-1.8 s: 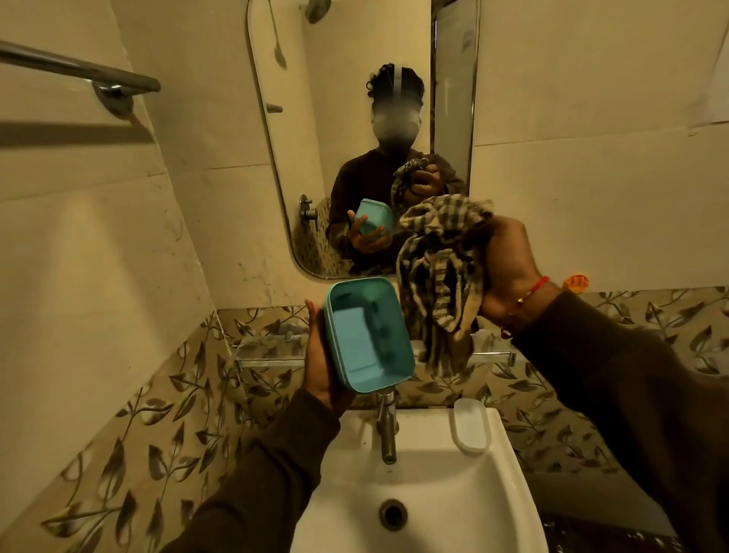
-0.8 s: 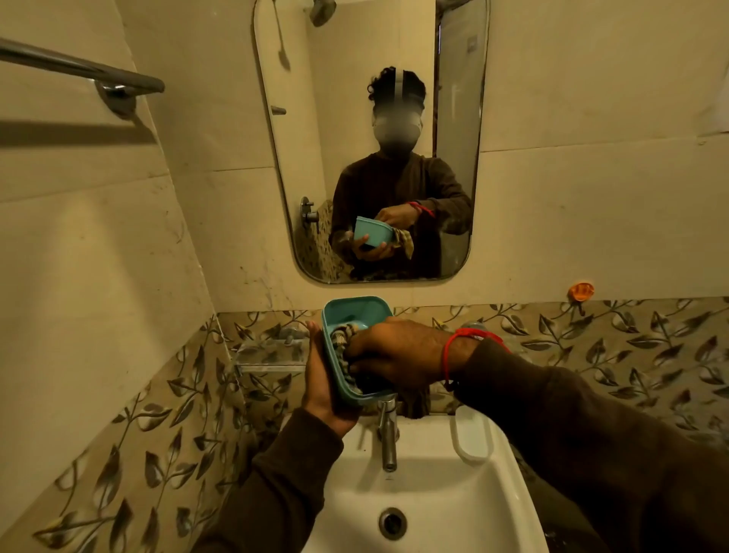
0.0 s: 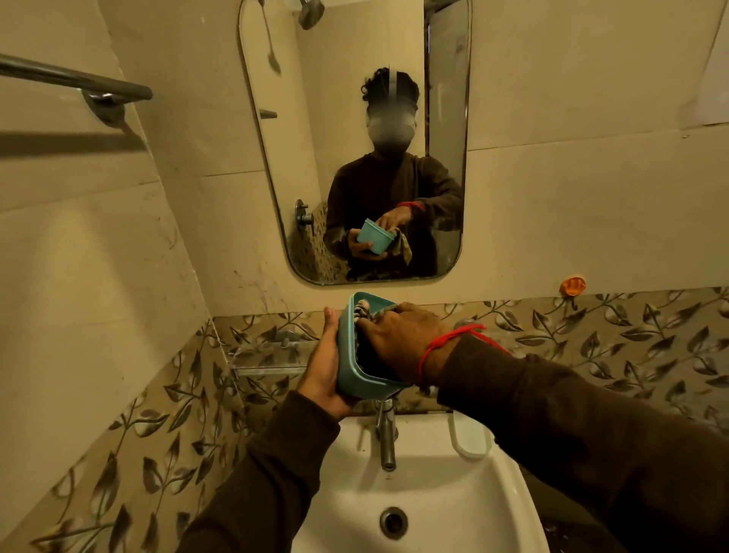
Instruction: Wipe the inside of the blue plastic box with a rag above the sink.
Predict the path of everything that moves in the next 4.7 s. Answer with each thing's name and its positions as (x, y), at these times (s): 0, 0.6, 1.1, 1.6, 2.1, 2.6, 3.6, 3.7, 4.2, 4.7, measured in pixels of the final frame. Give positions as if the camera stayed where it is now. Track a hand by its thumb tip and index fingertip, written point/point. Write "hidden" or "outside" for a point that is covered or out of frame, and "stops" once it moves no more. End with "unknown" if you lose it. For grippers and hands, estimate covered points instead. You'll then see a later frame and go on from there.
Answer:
blue plastic box: (371, 347) (360, 345) (353, 341) (346, 353) (373, 376) (380, 370) (354, 330) (345, 323) (318, 324) (307, 325)
checkered rag: (367, 325) (400, 408) (379, 374) (396, 317) (415, 376) (432, 425) (393, 377) (383, 368) (406, 372) (373, 410)
left hand: (331, 308)/(383, 318) (320, 307)/(366, 320) (317, 303)/(369, 312) (333, 333)/(373, 344) (360, 328)/(398, 345) (349, 328)/(388, 338) (321, 296)/(354, 306) (308, 295)/(349, 301) (267, 314)/(303, 300) (260, 338)/(273, 321)
right hand: (365, 347)/(359, 320) (360, 377)/(348, 363) (364, 351)/(344, 339) (403, 250)/(384, 242) (368, 340)/(360, 329) (390, 381)/(382, 354) (366, 346)/(346, 364) (366, 337)/(345, 350) (378, 282)/(362, 313) (349, 315)/(340, 329)

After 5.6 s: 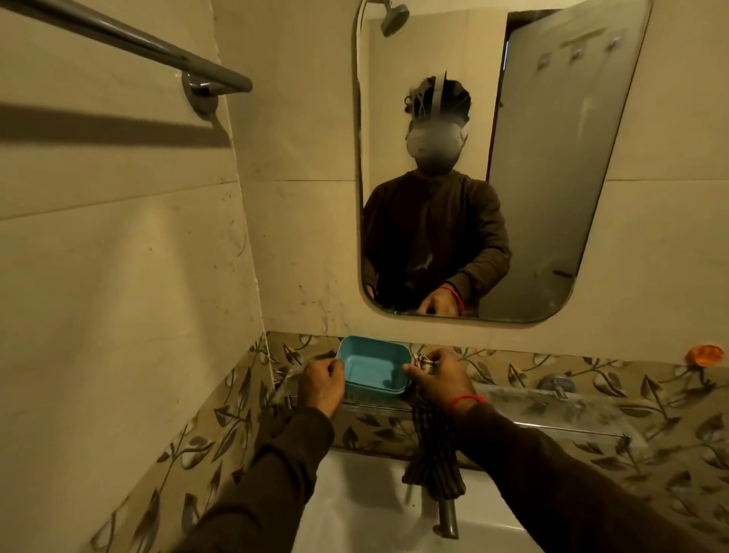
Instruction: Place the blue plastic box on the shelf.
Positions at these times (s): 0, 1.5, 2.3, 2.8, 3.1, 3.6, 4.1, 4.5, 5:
checkered rag: (434, 445) outside (533, 411) (508, 419) (489, 414) (447, 414) (385, 466) (364, 462) (386, 479)
left hand: (335, 361)/(346, 375) (537, 398)/(535, 409) (525, 420)/(515, 407) (450, 381)/(504, 395) (484, 390)/(482, 381) (404, 391)/(437, 389) (367, 439)/(393, 446) (355, 448)/(354, 444) (374, 454)/(391, 462)
right hand: (404, 364)/(422, 362) (618, 480)/(601, 470) (579, 366)/(549, 346) (542, 404)/(522, 402) (541, 400)/(531, 399) (479, 395)/(466, 383) (392, 435)/(379, 437) (380, 431)/(370, 432) (438, 454)/(434, 471)

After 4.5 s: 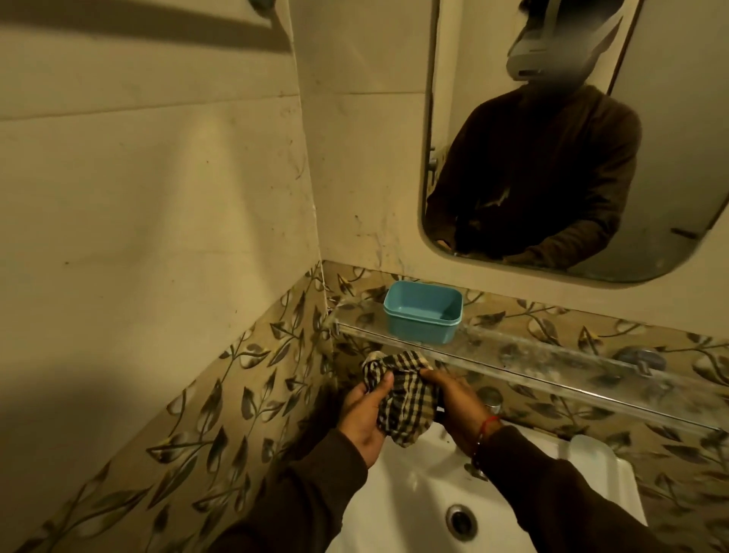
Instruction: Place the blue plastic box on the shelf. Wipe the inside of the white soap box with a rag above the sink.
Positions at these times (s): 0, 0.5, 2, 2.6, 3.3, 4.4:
checkered rag: (402, 395) (422, 414) (552, 392) (586, 423) (570, 418) (594, 397)
white soap box: (593, 465) (593, 465) (549, 459) (574, 456) (563, 448) (599, 410)
left hand: (395, 380)/(395, 377) (413, 389)/(430, 399) (522, 411)/(551, 366) (561, 440)/(602, 428) (546, 434)/(600, 419) (584, 415)/(621, 378)
right hand: (421, 369)/(412, 369) (479, 402)/(473, 416) (583, 441)/(572, 433) (626, 418)/(584, 405) (606, 393)/(572, 392) (669, 374)/(626, 373)

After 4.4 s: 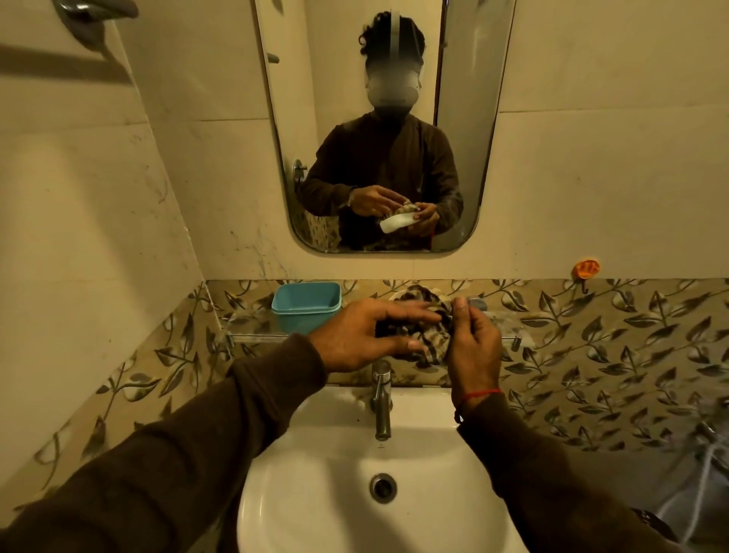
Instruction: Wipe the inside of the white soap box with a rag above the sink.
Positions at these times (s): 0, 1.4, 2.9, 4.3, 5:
checkered rag: (419, 326) (387, 359) (405, 330) (400, 327) (392, 325)
white soap box: (433, 340) (392, 324) (409, 359) (396, 329) (379, 300)
left hand: (415, 340)/(433, 309) (365, 302)/(408, 307) (385, 313)/(423, 322) (370, 297)/(399, 293) (350, 280)/(376, 267)
right hand: (460, 299)/(438, 307) (388, 340)/(374, 332) (403, 332)/(406, 305) (391, 325)/(389, 296) (384, 300)/(381, 299)

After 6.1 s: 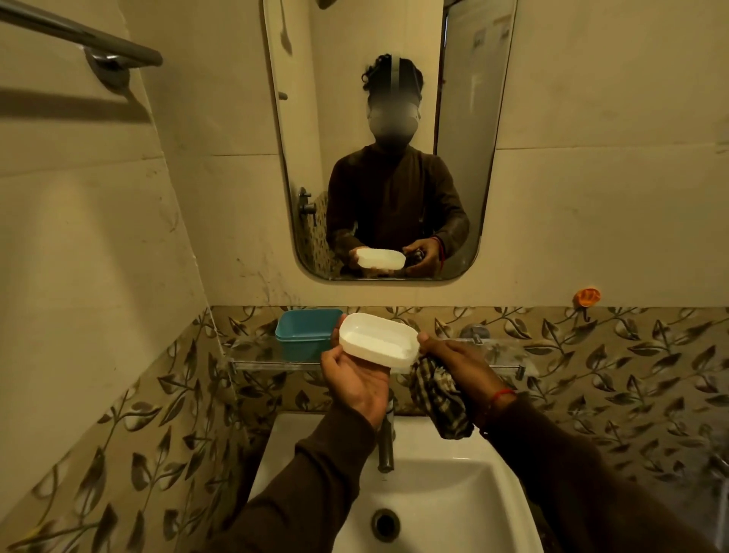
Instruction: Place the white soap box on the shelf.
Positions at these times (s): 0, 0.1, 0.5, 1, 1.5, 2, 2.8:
checkered rag: (441, 396) (444, 392) (452, 367) (446, 361) (447, 358) (415, 394) (377, 410)
white soap box: (378, 340) (389, 342) (404, 331) (402, 334) (401, 342) stops
left hand: (341, 345)/(351, 318) (352, 349)/(360, 320) (375, 337)/(367, 317) (391, 339)/(367, 323) (380, 339)/(375, 339) (422, 393)/(410, 383) (339, 391)/(333, 379)
right hand: (420, 335)/(415, 351) (425, 337)/(422, 348) (435, 321)/(436, 321) (421, 328)/(430, 331) (422, 324)/(430, 329) (409, 328)/(401, 350) (394, 353)/(390, 365)

